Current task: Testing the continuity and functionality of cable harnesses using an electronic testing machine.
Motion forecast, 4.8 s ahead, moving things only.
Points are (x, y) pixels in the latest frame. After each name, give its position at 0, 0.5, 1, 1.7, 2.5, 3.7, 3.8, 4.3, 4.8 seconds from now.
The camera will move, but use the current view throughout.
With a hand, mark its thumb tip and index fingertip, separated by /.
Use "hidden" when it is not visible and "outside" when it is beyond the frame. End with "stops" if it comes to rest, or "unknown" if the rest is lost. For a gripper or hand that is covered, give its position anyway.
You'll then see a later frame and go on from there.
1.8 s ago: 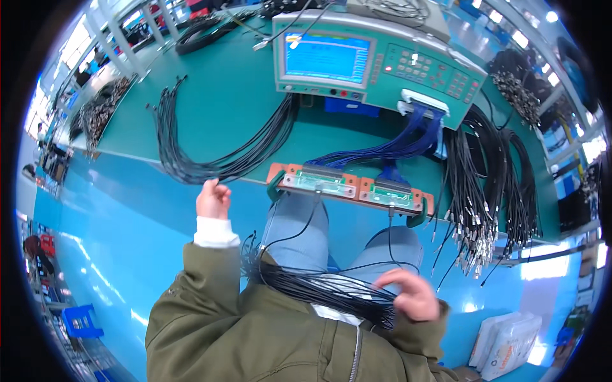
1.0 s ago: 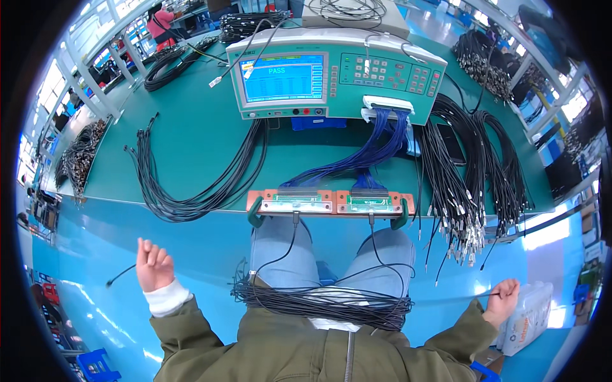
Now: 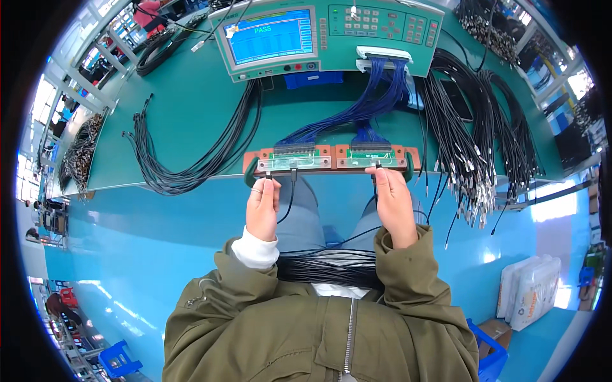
black cable with plugs: (327, 267) (330, 265) (333, 261) (332, 260) (334, 262) (323, 253) stops
black cable with plugs: hidden hidden hidden hidden hidden (200, 186) (192, 200) (301, 273) (330, 276)
left hand: (267, 186)/(278, 187) (287, 176)/(298, 179) (290, 176)/(301, 180) (292, 186)/(299, 197) (293, 181)/(299, 190) (194, 184)/(204, 186) (196, 206)/(205, 212) (133, 235)/(134, 222) (146, 233)/(152, 230)
right hand: (382, 178)/(372, 179) (379, 185)/(366, 193) (376, 181)/(366, 190) (377, 181)/(367, 190) (381, 183)/(373, 185) (417, 242)/(412, 240) (384, 253)/(363, 245) (529, 248)/(518, 273) (523, 256)/(518, 247)

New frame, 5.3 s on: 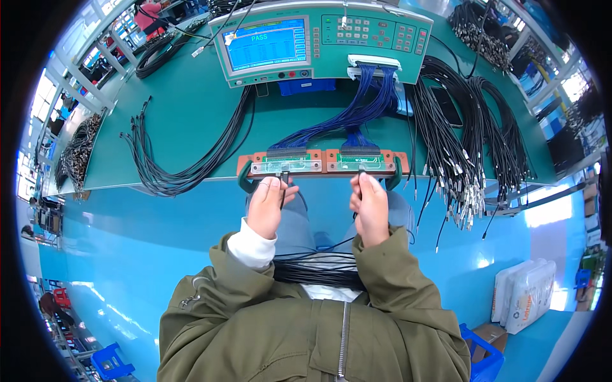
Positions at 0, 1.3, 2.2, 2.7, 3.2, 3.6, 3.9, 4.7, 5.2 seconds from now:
black cable with plugs: (318, 251) (323, 250) (325, 251) (319, 265) hidden hidden hidden hidden hidden
black cable with plugs: (318, 265) (322, 263) (325, 263) (311, 252) (311, 252) (311, 252) (311, 252) (311, 252) (319, 251)
black cable with plugs: hidden hidden hidden hidden (179, 195) (170, 196) (243, 271) (315, 277) (322, 264)
left hand: (273, 180)/(285, 184) (287, 186)/(293, 195) (282, 182)/(289, 188) (175, 221)/(181, 227) (178, 189)/(193, 195) (175, 195)/(179, 206) (264, 266)/(266, 268) (142, 226)/(147, 226) (271, 182)/(281, 194)
right hand: (363, 185)/(351, 189) (365, 181)/(355, 187) (402, 205)/(397, 199) (484, 275)/(486, 272) (450, 234)/(444, 231) (322, 258)/(312, 261) (358, 229)/(317, 240) (512, 253)/(510, 246) (368, 176)/(357, 178)

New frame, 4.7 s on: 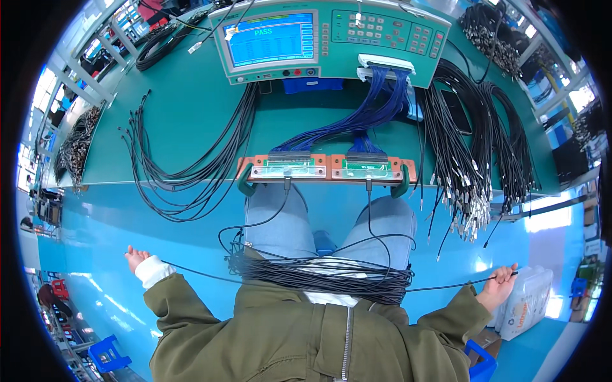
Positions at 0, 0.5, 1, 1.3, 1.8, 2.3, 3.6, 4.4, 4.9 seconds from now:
black cable with plugs: (316, 291) (323, 278) (328, 275) (326, 275) (326, 276) (327, 277) (307, 261) stops
black cable with plugs: hidden hidden hidden hidden hidden hidden (203, 222) (317, 284) (319, 294)
left hand: (140, 225)/(145, 226) (272, 186)/(282, 199) (293, 200)/(300, 212) (290, 197)/(296, 210) (287, 184)/(294, 199) (285, 186)/(292, 199) (199, 219)/(206, 228) (145, 225)/(145, 229) (137, 230)/(145, 231)
right hand: (512, 265)/(510, 257) (373, 183)/(361, 185) (365, 190)/(355, 197) (370, 188)/(359, 196) (372, 182)/(360, 188) (372, 184)/(360, 191) (289, 250)/(280, 236) (526, 273)/(520, 271) (504, 253)/(502, 246)

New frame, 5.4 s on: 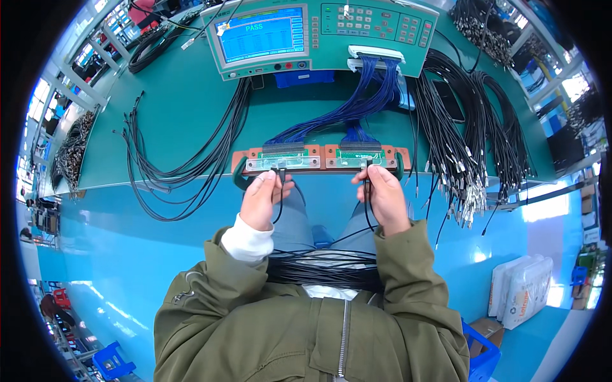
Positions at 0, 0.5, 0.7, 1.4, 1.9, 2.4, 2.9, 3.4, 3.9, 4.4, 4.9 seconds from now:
black cable with plugs: (320, 248) (327, 240) (324, 239) (322, 243) (325, 242) (314, 260) hidden hidden hidden hidden hidden
black cable with plugs: (323, 266) (327, 262) (325, 262) (321, 264) (325, 264) (311, 251) stops
black cable with plugs: hidden hidden hidden hidden hidden hidden (185, 220) (186, 216) (233, 275) (309, 268) (317, 272)
left hand: (268, 173)/(275, 185) (287, 192)/(294, 205) (286, 191)/(292, 203) (278, 179)/(286, 191) (280, 176)/(288, 186) (243, 207)/(241, 209) (179, 216)/(193, 221) (183, 212)/(192, 216) (195, 264)/(208, 251) (129, 226)/(131, 220) (140, 242)/(145, 236)
right hand: (369, 173)/(360, 179) (364, 184)/(356, 195) (368, 181)/(360, 193) (365, 175)/(356, 187) (370, 175)/(360, 186) (484, 235)/(489, 230) (468, 259)/(470, 249) (335, 254)/(317, 246) (309, 225)/(270, 208) (528, 238)/(522, 247) (523, 259)/(520, 250)

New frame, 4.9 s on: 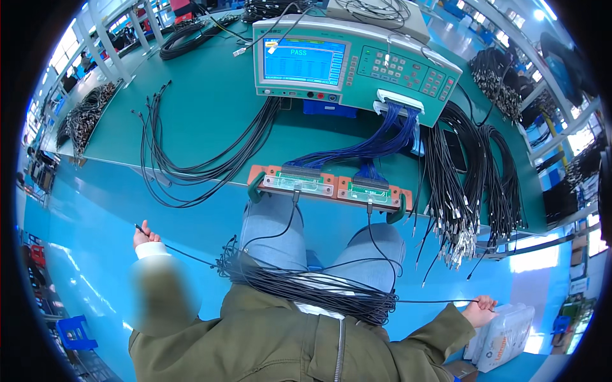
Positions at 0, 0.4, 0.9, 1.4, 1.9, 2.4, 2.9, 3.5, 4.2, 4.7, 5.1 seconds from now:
black cable with plugs: (306, 291) (313, 297) (317, 290) (318, 289) (318, 290) (320, 287) (321, 286) (310, 272) stops
black cable with plugs: hidden hidden hidden hidden hidden hidden hidden (178, 205) (249, 274) (274, 357) (286, 310)
left hand: (135, 225)/(141, 221) (221, 200)/(229, 208) (297, 191)/(304, 199) (296, 208)/(303, 218) (291, 197)/(300, 207) (291, 196)/(298, 206) (288, 196)/(295, 206) (179, 196)/(190, 206) (248, 265)/(245, 279) (106, 323)/(114, 338) (176, 208)/(189, 245)
right hand: (504, 303)/(502, 294) (415, 233)/(405, 228) (369, 221)/(358, 224) (370, 211)/(359, 217) (372, 204)/(361, 210) (369, 205)/(359, 209) (391, 229)/(383, 228) (438, 294)/(435, 287) (318, 237)/(283, 235) (482, 271)/(475, 275) (380, 209)/(367, 207)

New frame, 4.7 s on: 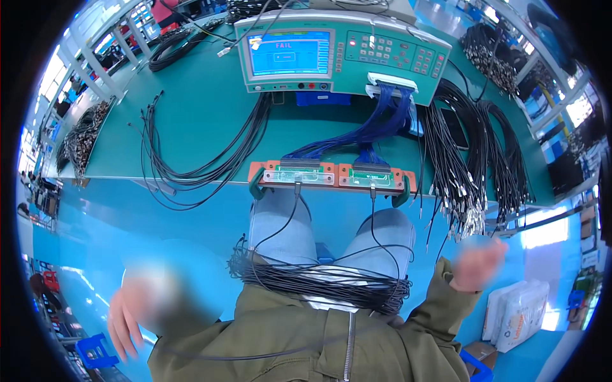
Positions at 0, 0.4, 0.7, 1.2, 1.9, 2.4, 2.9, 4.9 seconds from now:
black cable with plugs: (323, 264) (320, 265) (320, 266) (319, 264) (318, 264) (319, 263) (319, 268) (311, 268)
black cable with plugs: (287, 352) (298, 305) (298, 304) (302, 300) (301, 299) (300, 300) (303, 306) (282, 293)
left hand: (119, 334)/(128, 348) (180, 212)/(196, 248) (169, 222)/(186, 254) (177, 213)/(194, 243) (181, 211)/(197, 242) unknown
right hand: (494, 248)/(487, 252) (384, 194)/(372, 193) (374, 197)/(367, 206) (372, 201)/(365, 211) (371, 201)/(365, 211) (375, 198)/(368, 208) (375, 193)/(367, 203) (299, 194)/(292, 203)

